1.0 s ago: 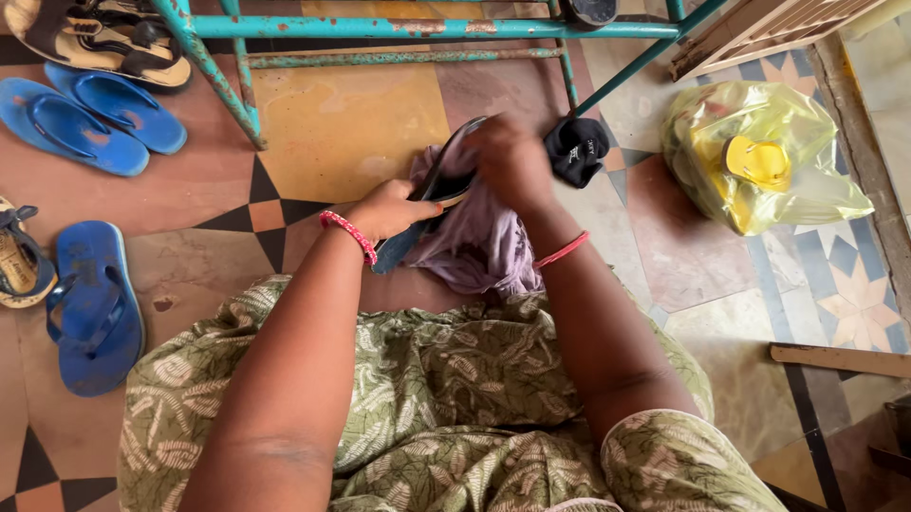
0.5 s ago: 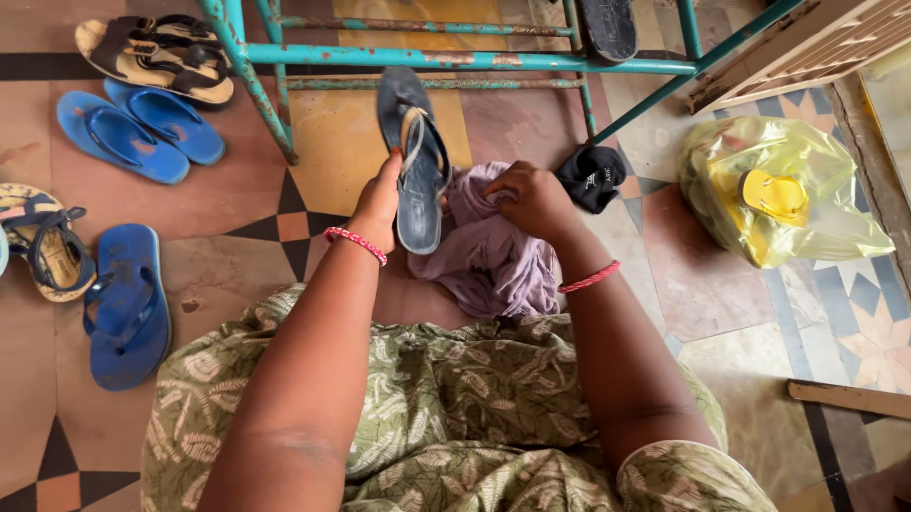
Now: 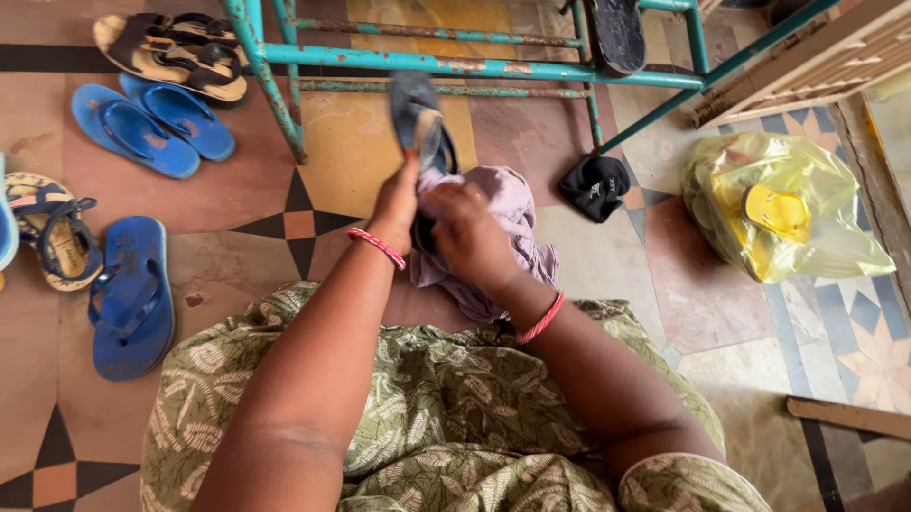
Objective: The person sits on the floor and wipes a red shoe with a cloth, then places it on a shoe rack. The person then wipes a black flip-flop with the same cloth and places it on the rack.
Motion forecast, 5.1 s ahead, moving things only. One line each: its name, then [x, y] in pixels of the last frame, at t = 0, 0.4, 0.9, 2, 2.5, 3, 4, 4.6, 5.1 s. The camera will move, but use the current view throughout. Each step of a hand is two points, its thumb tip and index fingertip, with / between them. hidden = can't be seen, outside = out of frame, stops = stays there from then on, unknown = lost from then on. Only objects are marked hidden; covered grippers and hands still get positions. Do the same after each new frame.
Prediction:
black flip-flop: [424, 154] [433, 166] [408, 149] [463, 221] [446, 181] [453, 173] [452, 176] [399, 146] [563, 153]
light purple cloth: [498, 235] [486, 236] [480, 234] [499, 263] [504, 253] [498, 249] [488, 248] [481, 255] [481, 255]
left hand: [409, 151]/[438, 166] [411, 155]/[429, 174] [390, 146]/[420, 168] [473, 224]/[450, 226] [429, 166]/[453, 188] [435, 161]/[446, 183] [436, 161]/[445, 174] [370, 142]/[417, 143] [427, 161]/[451, 173]
right hand: [441, 233]/[429, 201] [460, 219]/[434, 183] [439, 237]/[413, 216] [501, 188]/[495, 187] [523, 195]/[521, 179] [443, 214]/[457, 176] [452, 199]/[454, 177] [470, 199]/[481, 170] [664, 183]/[647, 164]

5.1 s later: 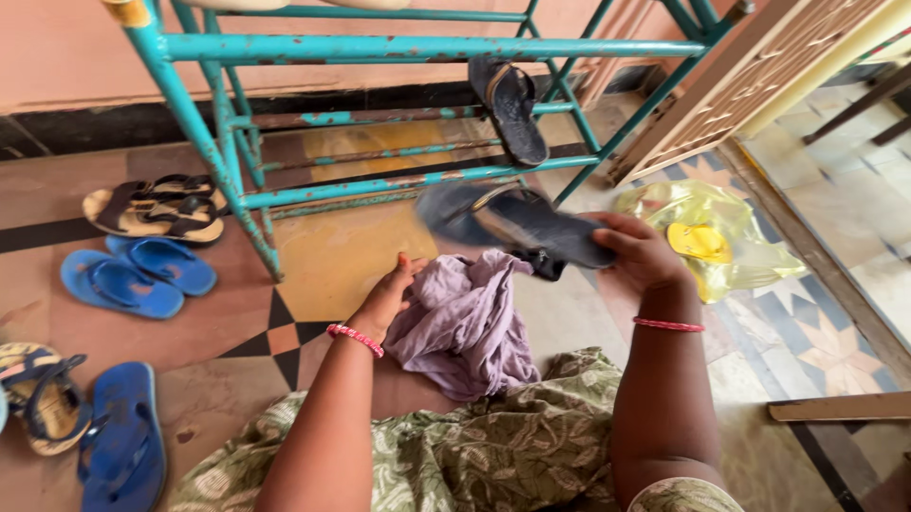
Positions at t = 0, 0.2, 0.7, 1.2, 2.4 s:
black flip-flop: [515, 223] [590, 135] [567, 121] [568, 116] [573, 110]
right hand: [602, 231]/[585, 218] [634, 192]/[632, 181] [585, 153]/[593, 150] [528, 156]/[559, 128] [572, 198]/[584, 190]

